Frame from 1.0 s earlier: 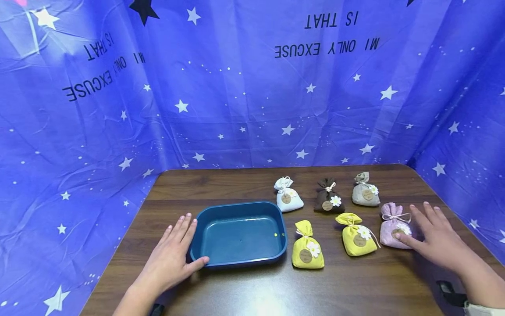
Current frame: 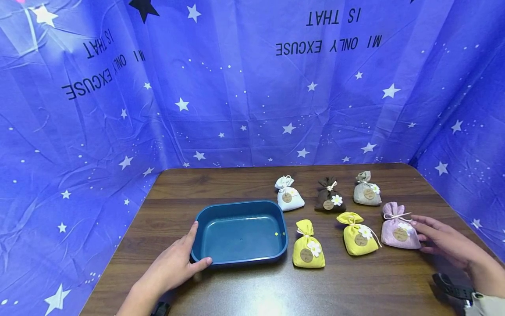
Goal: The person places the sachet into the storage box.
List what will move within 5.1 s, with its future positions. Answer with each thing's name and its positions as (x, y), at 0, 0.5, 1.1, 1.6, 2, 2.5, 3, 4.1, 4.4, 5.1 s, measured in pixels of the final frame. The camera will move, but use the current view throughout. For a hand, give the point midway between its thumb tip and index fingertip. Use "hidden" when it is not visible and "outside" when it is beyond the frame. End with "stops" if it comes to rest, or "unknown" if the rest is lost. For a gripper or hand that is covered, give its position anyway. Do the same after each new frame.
pink sachet: (399, 230) (399, 230) (399, 230) (399, 230) (399, 230) (400, 227) (396, 217) (374, 205) (368, 201) (349, 197)
right hand: (415, 225) (412, 226) (407, 230) (406, 230) (406, 230) (409, 228) (404, 217) (382, 204) (375, 200) (356, 195)

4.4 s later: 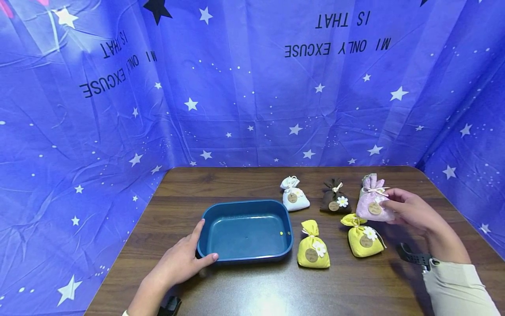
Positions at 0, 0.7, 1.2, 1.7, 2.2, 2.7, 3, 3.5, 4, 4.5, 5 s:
pink sachet: (375, 203) (356, 198) (342, 194) (327, 195) (315, 195) (304, 196) (298, 196) (286, 197) (274, 198) (263, 200) (256, 198)
right hand: (382, 202) (362, 197) (348, 193) (333, 194) (321, 193) (310, 194) (304, 194) (291, 195) (280, 195) (268, 196) (261, 194)

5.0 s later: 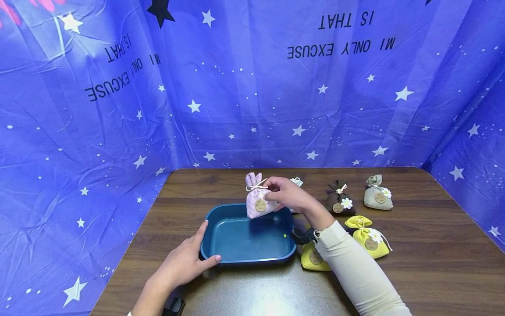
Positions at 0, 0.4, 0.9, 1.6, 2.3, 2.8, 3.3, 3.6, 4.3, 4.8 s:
pink sachet: (259, 200) (253, 200) (243, 206) (229, 220) (224, 223) stops
right hand: (264, 196) (257, 197) (247, 203) (234, 215) (229, 219) (233, 215) (247, 203) (257, 199) (303, 199) (338, 204)

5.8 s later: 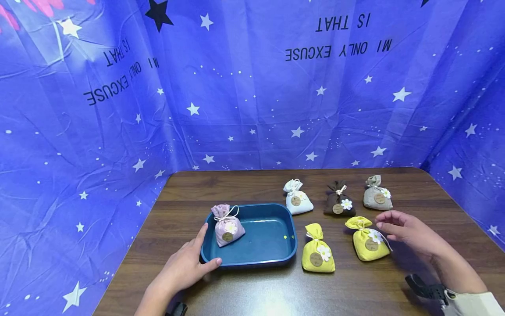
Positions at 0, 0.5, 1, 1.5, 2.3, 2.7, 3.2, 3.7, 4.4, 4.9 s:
yellow sachet: (369, 241) (369, 241) (366, 241) (366, 243) (367, 243) (367, 241) (360, 231) (355, 225) (347, 217) (333, 211)
right hand: (378, 224) (374, 230) (373, 232) (371, 236) (372, 236) (371, 234) (366, 225) (363, 219) (356, 212) (342, 205)

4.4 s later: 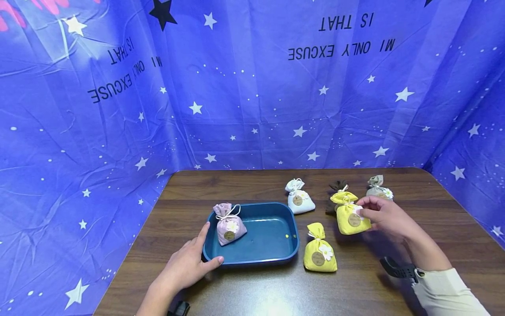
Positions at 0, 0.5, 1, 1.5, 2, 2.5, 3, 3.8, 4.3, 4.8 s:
yellow sachet: (351, 215) (338, 210) (327, 209) (320, 207) (307, 205) (296, 203) (284, 204) (263, 206) (253, 206) (251, 211)
right hand: (358, 211) (344, 204) (333, 203) (325, 201) (313, 199) (301, 197) (289, 198) (267, 200) (256, 200) (252, 206)

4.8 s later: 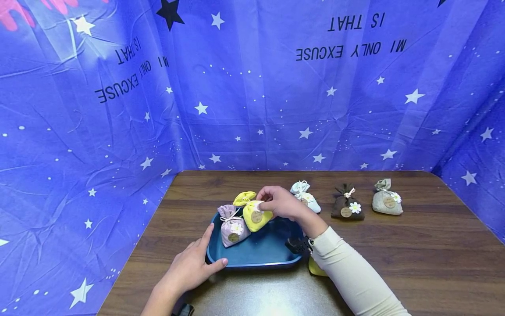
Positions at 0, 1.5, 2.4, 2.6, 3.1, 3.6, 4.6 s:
yellow sachet: (256, 213) (254, 228) stops
yellow sachet: (314, 265) (314, 265) (314, 265) (314, 265) (314, 265) (314, 265) (337, 262)
right hand: (257, 207) (259, 214) (301, 207) (309, 211) (326, 223) (336, 240) (329, 253)

